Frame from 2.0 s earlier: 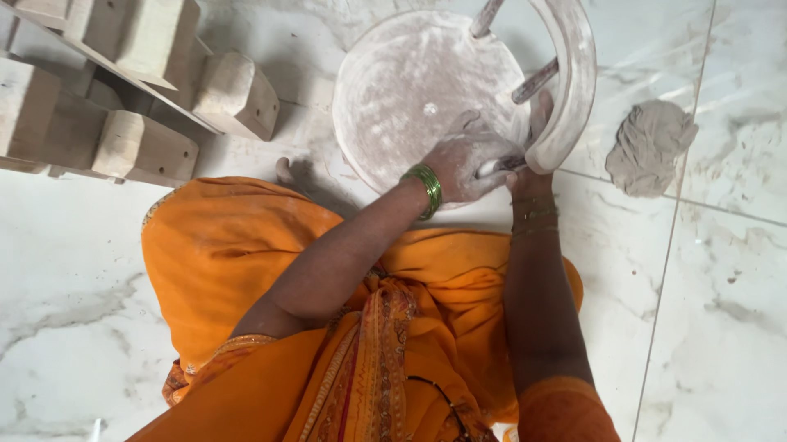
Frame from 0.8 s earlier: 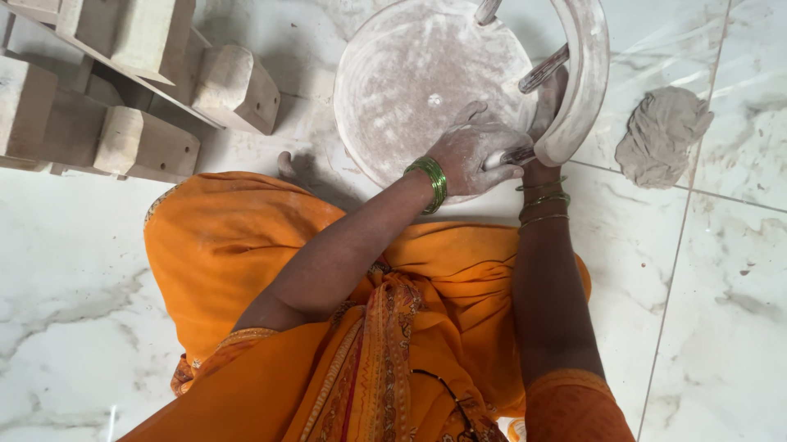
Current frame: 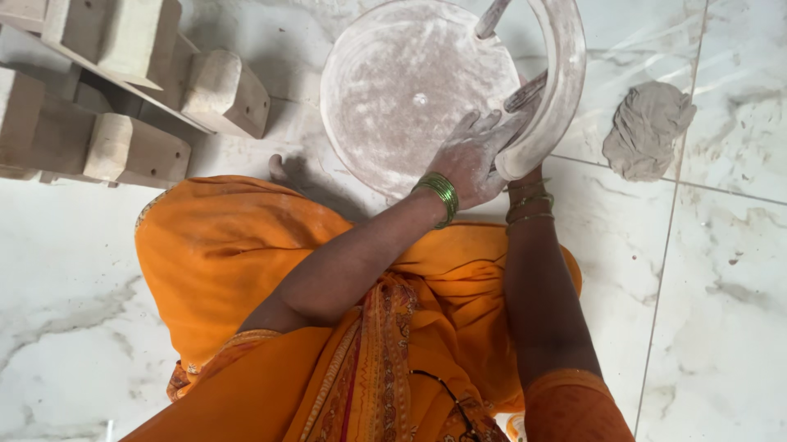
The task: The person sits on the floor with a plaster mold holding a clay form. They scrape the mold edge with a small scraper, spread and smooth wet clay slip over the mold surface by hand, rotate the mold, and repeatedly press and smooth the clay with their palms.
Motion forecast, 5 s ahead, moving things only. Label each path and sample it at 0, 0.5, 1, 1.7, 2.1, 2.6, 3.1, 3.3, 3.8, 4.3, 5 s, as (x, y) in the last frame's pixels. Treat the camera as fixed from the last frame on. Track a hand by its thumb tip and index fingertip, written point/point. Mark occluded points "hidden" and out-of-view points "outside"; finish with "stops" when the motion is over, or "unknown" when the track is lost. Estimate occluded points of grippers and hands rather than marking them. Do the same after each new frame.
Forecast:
left hand: (512, 168)/(522, 111) (516, 169)/(512, 108) (519, 174)/(515, 106) (519, 172)/(516, 104) (516, 168)/(515, 101) (520, 165)/(518, 101) (526, 161)/(529, 102) (519, 168)/(515, 120) (513, 175)/(514, 154) (495, 184)/(497, 169) (501, 185)/(504, 165)
right hand: (517, 101)/(536, 74) (534, 97)/(561, 75) (522, 106)/(549, 85) (515, 114)/(547, 91) (501, 125)/(522, 104) (516, 115)/(536, 95) (518, 99)/(536, 81) (503, 126)/(519, 110) (513, 104)/(531, 88) (522, 102)/(515, 90) (514, 105)/(522, 86)

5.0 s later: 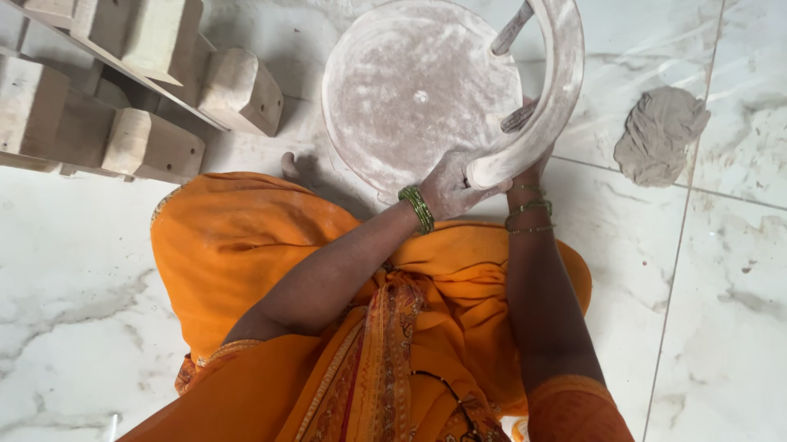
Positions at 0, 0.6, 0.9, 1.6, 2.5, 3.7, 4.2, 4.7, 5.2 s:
round dusty white chair-shaped mold with curved rail: (439, 98) (442, 98) (441, 101) (429, 97) (426, 104) stops
left hand: (511, 186)/(514, 167) (513, 188)/(518, 168) (509, 191)/(515, 171) (482, 184)/(483, 170) (451, 191)/(456, 159) (445, 202)/(461, 162) (443, 206)/(460, 166) (440, 206)/(456, 168) (438, 206)/(454, 170)
right hand: (524, 108)/(533, 90) (524, 115)/(522, 102) (505, 144)/(505, 134) (538, 108)/(517, 104) (528, 100)/(524, 93) (525, 111)/(530, 101) (528, 94)/(536, 92) (520, 104)/(532, 102) (515, 110)/(525, 108)

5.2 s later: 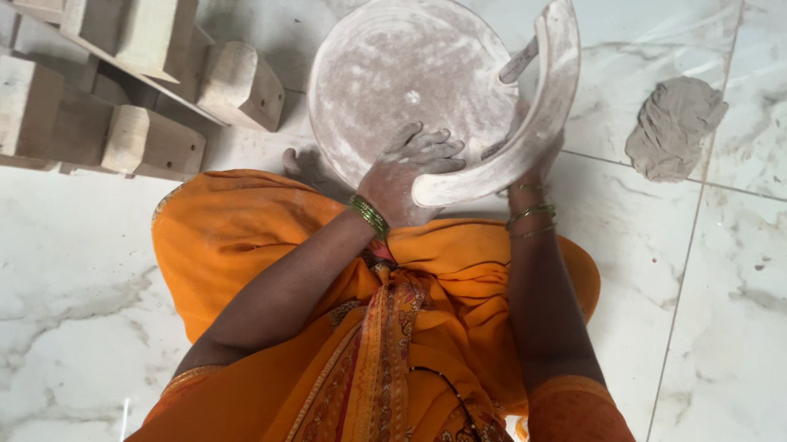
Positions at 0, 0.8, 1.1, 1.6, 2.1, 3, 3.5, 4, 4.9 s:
round dusty white chair-shaped mold with curved rail: (430, 101) (428, 96) (423, 87) (416, 87) (418, 87) (440, 93) stops
left hand: (443, 202)/(459, 165) (444, 191)/(460, 156) (445, 178)/(436, 153) (376, 159)/(380, 127) (412, 201)/(405, 159) (464, 192)/(483, 133) (481, 177)/(490, 126) (481, 179)/(498, 125) (481, 180)/(496, 125)
right hand: (523, 102)/(533, 100) (555, 90)/(561, 81) (530, 94)/(541, 80) (517, 100)/(518, 88) (529, 96)/(524, 83) (521, 122)/(559, 104) (543, 123)/(560, 104) (554, 123)/(560, 105) (564, 92)/(554, 88)

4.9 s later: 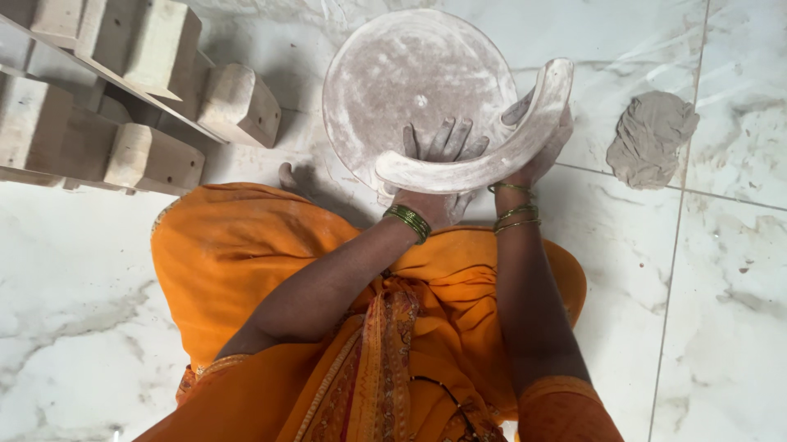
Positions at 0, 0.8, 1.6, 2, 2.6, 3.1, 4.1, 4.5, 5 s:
left hand: (472, 192)/(484, 139) (473, 188)/(485, 140) (474, 193)/(480, 144) (465, 196)/(476, 151) (452, 204)/(462, 158) (463, 198)/(468, 157) (424, 213)/(441, 182) (433, 194)/(450, 164) (433, 193)/(451, 160)
right hand: (547, 108)/(537, 104) (546, 125)/(556, 114) (513, 137)/(555, 123) (569, 121)/(571, 108) (525, 135)/(537, 124) (535, 134)/(552, 120) (530, 138)/(528, 123) (538, 112)/(538, 95) (557, 102)/(547, 102)

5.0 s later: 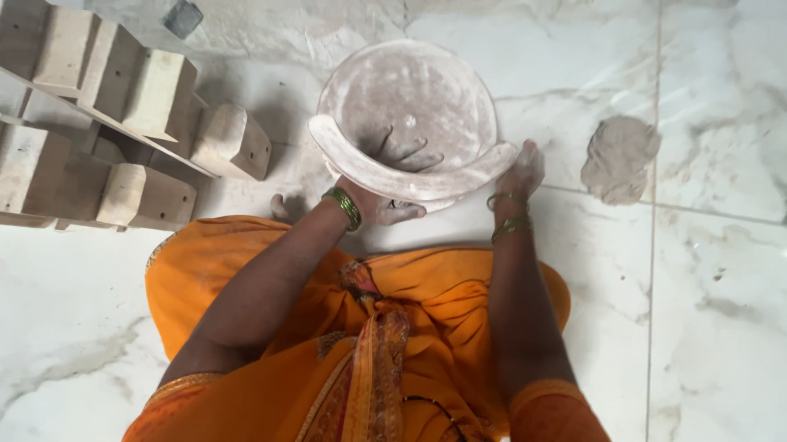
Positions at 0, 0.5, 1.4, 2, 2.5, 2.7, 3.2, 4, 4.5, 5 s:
round dusty white chair-shaped mold with curved rail: (409, 128) (417, 119) (433, 117) (420, 118) (417, 122) (415, 125) (408, 125) (424, 129) (425, 130) (440, 134)
small flat gray scraper: hidden (550, 179) hidden hidden hidden hidden hidden (520, 186) (527, 178) (436, 50)
left hand: (420, 217)/(436, 185) (418, 208)/(416, 167) (452, 176)/(454, 164) (450, 188)/(455, 180) (453, 193)/(455, 181) (445, 200)/(448, 187) (432, 204)/(434, 202) (439, 197)/(435, 185) (386, 173)/(356, 129) (407, 161)/(353, 118)
right hand: (533, 127)/(523, 126) (565, 151)/(562, 139) (352, 142)/(349, 87) (495, 119)/(488, 116) (515, 147)/(501, 108) (539, 124)/(517, 88) (563, 121)/(551, 87) (537, 177)/(545, 166) (539, 169)/(536, 158) (448, 64)/(446, 38)

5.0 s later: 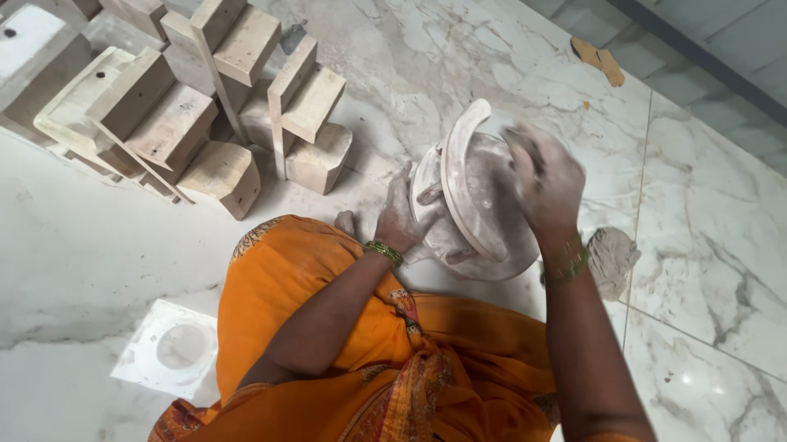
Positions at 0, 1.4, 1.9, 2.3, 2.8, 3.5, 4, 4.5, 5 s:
round dusty white chair-shaped mold with curved rail: (477, 200) (481, 205) (478, 199) (471, 197) (460, 195) (466, 196) (467, 196) stops
small flat gray scraper: (514, 138) (461, 110) (474, 266) (539, 255) (475, 277) (447, 268) (465, 275) (488, 269) hidden
left hand: (441, 214)/(405, 164) (445, 217)/(421, 190) (440, 213)/(415, 186) (428, 211)/(409, 179) (412, 225)/(396, 197) (421, 227)/(410, 209) (423, 228)/(412, 209) stops
right hand: (521, 151)/(524, 131) (454, 111)/(466, 110) (489, 266)/(467, 271) (537, 250)/(544, 234) (479, 284)/(475, 265) (458, 273)/(451, 262) (466, 282)/(468, 267) (485, 269)/(484, 254) (464, 256)/(472, 258)

